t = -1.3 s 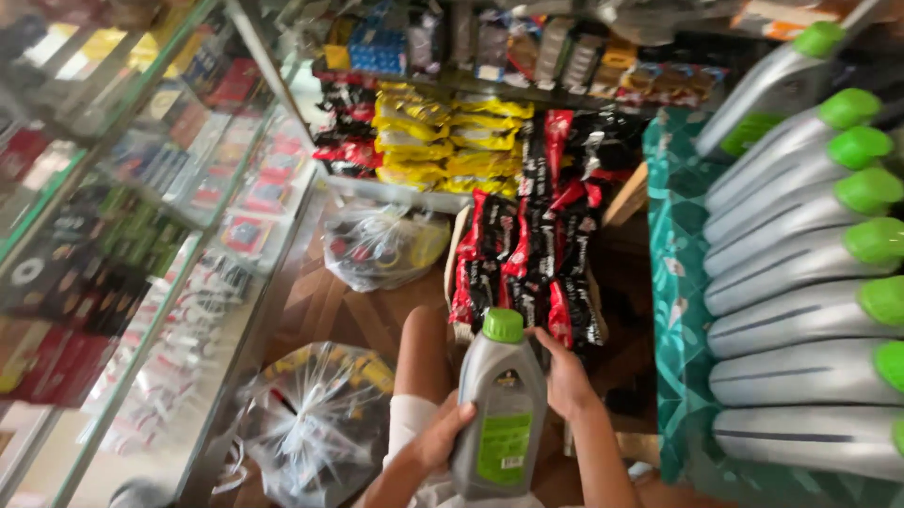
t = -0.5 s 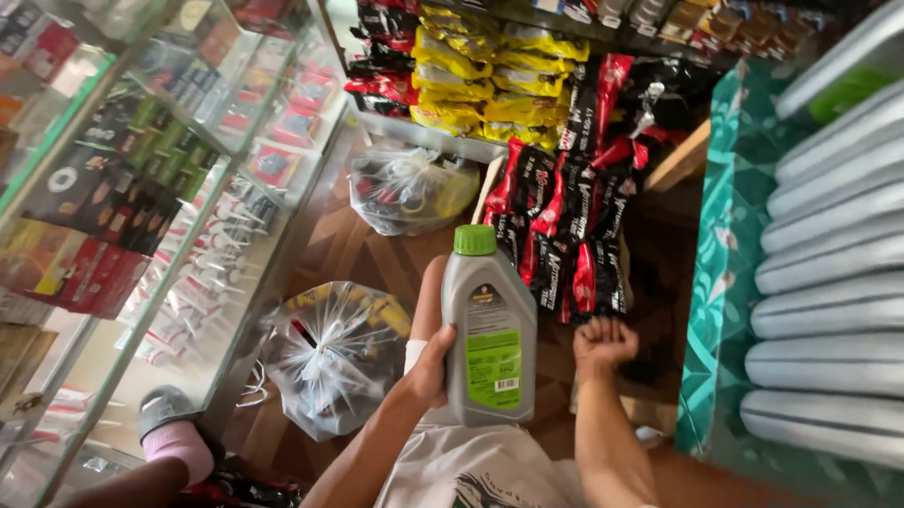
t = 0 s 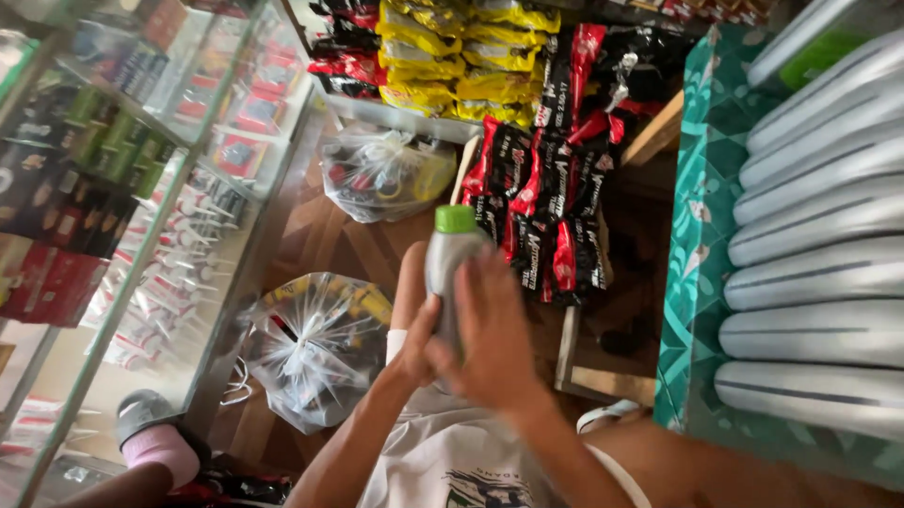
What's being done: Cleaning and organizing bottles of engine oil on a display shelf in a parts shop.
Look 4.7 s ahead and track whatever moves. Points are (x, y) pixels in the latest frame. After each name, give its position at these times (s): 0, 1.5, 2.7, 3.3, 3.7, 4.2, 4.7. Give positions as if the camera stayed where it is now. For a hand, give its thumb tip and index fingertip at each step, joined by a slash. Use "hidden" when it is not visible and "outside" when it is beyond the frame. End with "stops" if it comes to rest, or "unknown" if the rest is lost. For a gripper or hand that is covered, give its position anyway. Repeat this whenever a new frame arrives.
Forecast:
grey engine oil bottle with green cap: (452, 289) (498, 314) (547, 292) (509, 321) (550, 301) (544, 334) (487, 301)
left hand: (432, 301)/(461, 298) (486, 332)/(499, 313) (547, 331)/(510, 258) (493, 312)/(497, 291) (542, 326)/(514, 256) (555, 398)/(506, 265) (462, 327)/(493, 288)
right hand: (442, 342)/(473, 273) (495, 383)/(545, 320) (526, 378)/(569, 338) (490, 395)/(562, 337) (506, 390)/(594, 352) (552, 350)/(596, 245) (520, 392)/(546, 295)

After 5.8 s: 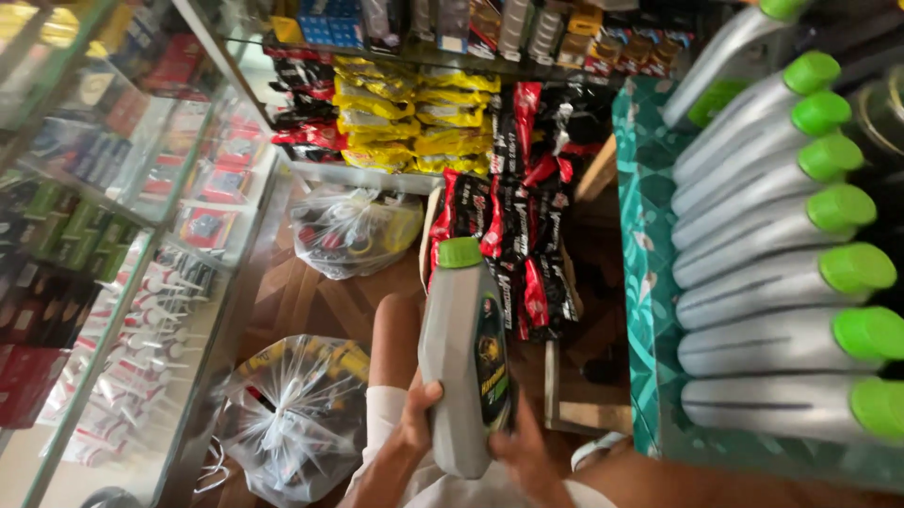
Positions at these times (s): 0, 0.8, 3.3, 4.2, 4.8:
grey engine oil bottle with green cap: (465, 360) (502, 361) (499, 372) (488, 320) (474, 357)
left hand: (432, 381)/(462, 342) (492, 392)/(473, 345) (476, 409)/(495, 342) (474, 393)/(475, 300) (481, 408)/(468, 339)
right hand: (494, 435)/(504, 377) (513, 419)/(547, 341) (519, 472)/(555, 385) (460, 432)/(522, 339) (482, 352)/(496, 295)

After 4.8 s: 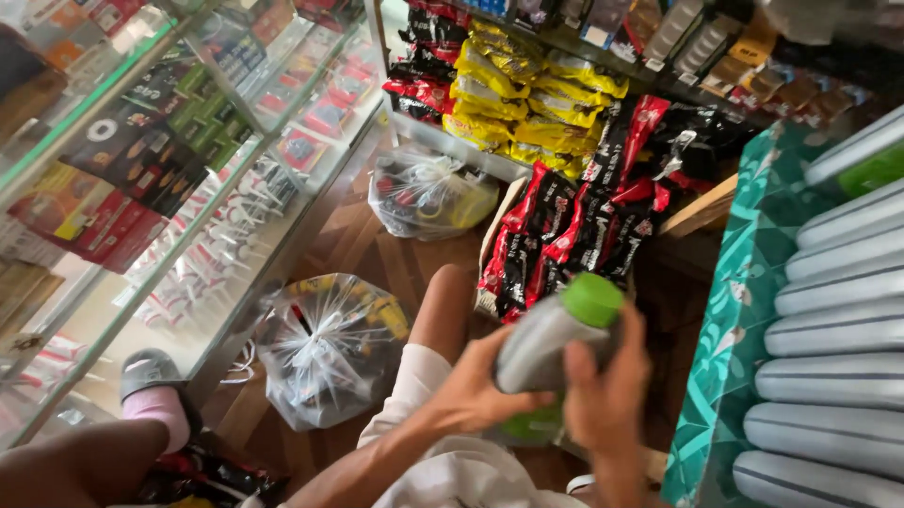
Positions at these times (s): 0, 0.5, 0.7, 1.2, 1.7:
grey engine oil bottle with green cap: (554, 353) (550, 330) (580, 355) (562, 298) (574, 342)
left hand: (549, 403)/(548, 334) (547, 373)/(541, 302) (568, 395)/(572, 311) (552, 337)/(547, 270) (571, 388)/(549, 283)
right hand: (567, 350)/(593, 300) (558, 394)/(545, 363) (590, 402)/(550, 363) (529, 381)/(550, 336) (626, 368)/(644, 266)

